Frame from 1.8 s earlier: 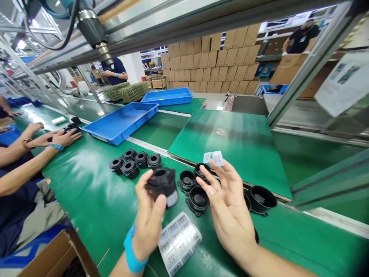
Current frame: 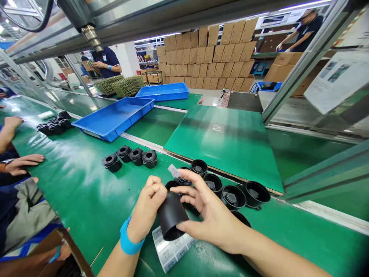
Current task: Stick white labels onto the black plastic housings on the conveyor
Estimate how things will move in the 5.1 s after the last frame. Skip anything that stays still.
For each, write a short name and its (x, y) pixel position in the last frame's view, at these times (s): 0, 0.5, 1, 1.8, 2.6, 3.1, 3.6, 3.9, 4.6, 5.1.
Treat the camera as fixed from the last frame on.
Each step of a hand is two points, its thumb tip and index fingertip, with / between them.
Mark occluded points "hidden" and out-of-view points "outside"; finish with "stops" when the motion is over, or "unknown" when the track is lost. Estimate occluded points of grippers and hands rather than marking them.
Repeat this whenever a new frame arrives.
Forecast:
black plastic housing: (172, 215) (170, 188) (173, 196) (174, 198) (173, 198) (173, 196) (178, 201) (154, 184) (169, 167) (169, 167)
black plastic housing: (150, 158) (150, 158) (150, 158) (150, 158) (150, 158) (150, 158) (150, 158) (150, 158) (151, 158) (158, 174)
small white label: (176, 175) (197, 164) (188, 187) (178, 210) (178, 210) (181, 209) (186, 220) hidden hidden hidden
small white label: (173, 170) (213, 154) (198, 165) (185, 172) (186, 172) (186, 172) (189, 166) (220, 149) (215, 152) (200, 156)
left hand: (165, 186)/(168, 203) (159, 181)/(167, 172) (164, 188)/(165, 171) (164, 194)/(166, 173) (163, 194)/(165, 174) (172, 198)/(166, 174) (167, 211)/(161, 184) (162, 190)/(134, 169) (151, 165)/(148, 156) (142, 165)/(151, 169)
right hand: (177, 228)/(176, 173) (205, 178)/(218, 156) (196, 185)/(200, 167) (182, 210)/(188, 173) (182, 208)/(188, 174) (183, 207)/(188, 174) (189, 206)/(191, 171) (211, 175)/(222, 155) (210, 178)/(220, 155) (196, 185)/(203, 158)

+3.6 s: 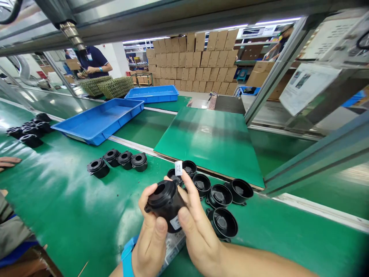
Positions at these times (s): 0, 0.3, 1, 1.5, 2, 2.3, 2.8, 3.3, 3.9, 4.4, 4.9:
black plastic housing: (167, 205) (143, 188) (158, 170) stops
black plastic housing: (140, 162) (140, 162) (141, 161) (148, 177) (164, 197) (161, 194) stops
small white label: (178, 168) (206, 150) (202, 153) (188, 158) (173, 162) (184, 153) (182, 183) (167, 204) stops
left hand: (157, 216)/(151, 188) (151, 194)/(122, 174) (141, 168)/(138, 159) (131, 170)/(141, 172) (147, 180)/(161, 179) (147, 178)/(156, 174) (145, 180)/(158, 176) (147, 185)/(154, 176) (148, 187)/(155, 177) (147, 188)/(155, 177) (154, 194)/(155, 177)
right hand: (178, 209)/(180, 173) (199, 176)/(209, 156) (197, 179)/(206, 156) (184, 187)/(191, 160) (168, 215)/(176, 164) (168, 211)/(185, 158) (187, 179)/(186, 182) (172, 201)/(174, 172) (168, 212)/(174, 180) stops

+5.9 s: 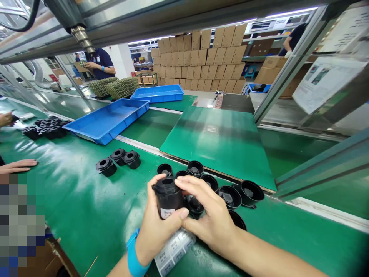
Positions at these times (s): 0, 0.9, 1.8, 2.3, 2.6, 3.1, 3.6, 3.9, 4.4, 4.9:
black plastic housing: (170, 198) (153, 176) (161, 170) stops
sheet of white labels: (175, 249) (175, 249) (169, 255) (167, 257) (166, 256) (164, 255) (159, 262) (158, 266) (179, 248) (179, 248)
small white label: hidden hidden hidden hidden hidden hidden hidden hidden (168, 203) (183, 195)
small white label: hidden hidden hidden hidden hidden hidden hidden hidden (173, 184) (189, 176)
small white label: hidden hidden hidden hidden hidden hidden hidden (136, 208) (181, 174) (197, 167)
left hand: (185, 206)/(165, 177) (156, 177)/(156, 167) (165, 235)/(164, 226) (161, 233)/(162, 231) (160, 232)/(161, 245) (157, 228)/(160, 238) (147, 225)/(149, 251) (148, 226)/(156, 243) (140, 205)/(127, 187) (99, 164)/(95, 163)
right hand: (178, 208)/(175, 183) (191, 195)/(194, 175) (170, 233)/(166, 217) (167, 232)/(167, 232) (166, 229)/(171, 237) (178, 233)/(170, 229) (168, 229)/(158, 226) (157, 229)/(136, 216) (177, 204)/(185, 177) (196, 196)/(203, 170)

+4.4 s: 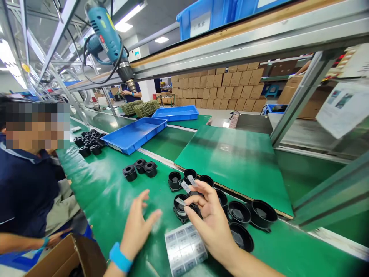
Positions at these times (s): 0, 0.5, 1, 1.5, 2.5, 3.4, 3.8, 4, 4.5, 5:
black plastic housing: (130, 172) (131, 171) (175, 190) (166, 196) (174, 194) (185, 202) stops
small white label: (180, 202) (193, 194) (211, 184) (200, 180) (205, 184) (190, 208) (189, 213) stops
small white label: (186, 187) (198, 180) (216, 173) (204, 173) (208, 174) (199, 171) (198, 172) stops
small white label: (192, 180) (204, 174) (227, 161) (212, 166) (218, 163) (196, 167) (196, 167) (195, 168) stops
left hand: (157, 206)/(147, 190) (129, 167)/(125, 167) (166, 181)/(181, 195) (159, 182)/(172, 187) (166, 186)/(174, 187) (174, 197)/(175, 186) (174, 197)/(176, 186) (174, 197)/(176, 186) (176, 201)/(176, 186) (181, 203)/(176, 186)
right hand: (188, 204)/(195, 182) (203, 196)/(208, 177) (222, 184)/(231, 163) (208, 186)/(215, 167) (211, 183)/(221, 165) (194, 209)/(202, 169) (194, 212)/(201, 170) (193, 217)/(200, 171) (193, 215)/(199, 171) (193, 214)/(198, 172)

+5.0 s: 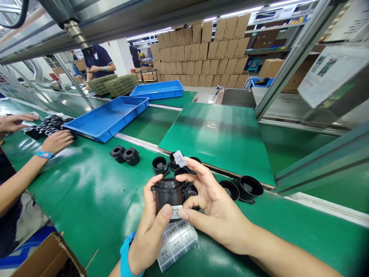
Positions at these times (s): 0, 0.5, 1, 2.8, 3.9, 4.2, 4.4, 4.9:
black plastic housing: (168, 199) (173, 202) (137, 193) (150, 181) stops
black plastic housing: (131, 157) (131, 157) (131, 157) (177, 190) (170, 187) (173, 191) stops
small white label: (176, 212) (187, 218) hidden hidden hidden hidden hidden hidden
small white label: (183, 163) (177, 164) (212, 143) (186, 155) (188, 190) (180, 201) (178, 202) (177, 204)
small white label: (179, 158) (183, 166) (224, 147) (191, 151) (199, 142) (189, 147) (188, 148) (188, 151)
left hand: (164, 199)/(159, 177) (160, 211)/(154, 184) (145, 198)/(122, 173) (160, 176)/(170, 172) (158, 182)/(159, 169) (162, 188)/(161, 171) stops
right hand: (179, 214)/(183, 160) (174, 220)/(186, 172) (215, 173)/(229, 151) (185, 209)/(192, 155) (194, 186)/(204, 142) (186, 199)/(193, 147) (183, 201)/(192, 148) (183, 202)/(191, 152)

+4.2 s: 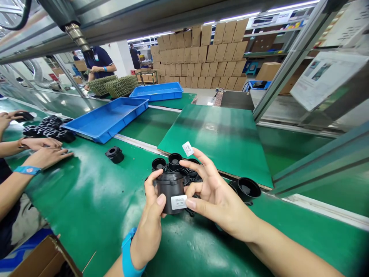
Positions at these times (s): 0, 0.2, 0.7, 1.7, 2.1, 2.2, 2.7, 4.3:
black plastic housing: (171, 192) (171, 193) (170, 193) (170, 193) (169, 198) (168, 198) (192, 244) (202, 237)
small white label: (179, 202) (177, 204) (176, 205) (176, 205) (170, 212) (162, 209) hidden hidden
small white label: (188, 148) (187, 150) (186, 152) (186, 152) (187, 160) (187, 165) (246, 129) (178, 158)
left hand: (161, 189)/(160, 172) (162, 190)/(160, 172) (163, 190)/(160, 172) (165, 194)/(157, 172) (163, 197)/(159, 171) (174, 201)/(161, 173) (201, 274)/(200, 224) unknown
right hand: (184, 200)/(192, 149) (181, 202)/(190, 150) (181, 204)/(190, 153) (180, 205)/(190, 154) (172, 218)/(193, 163) (172, 214)/(193, 172) (216, 178)/(249, 133) (177, 228)/(182, 156)

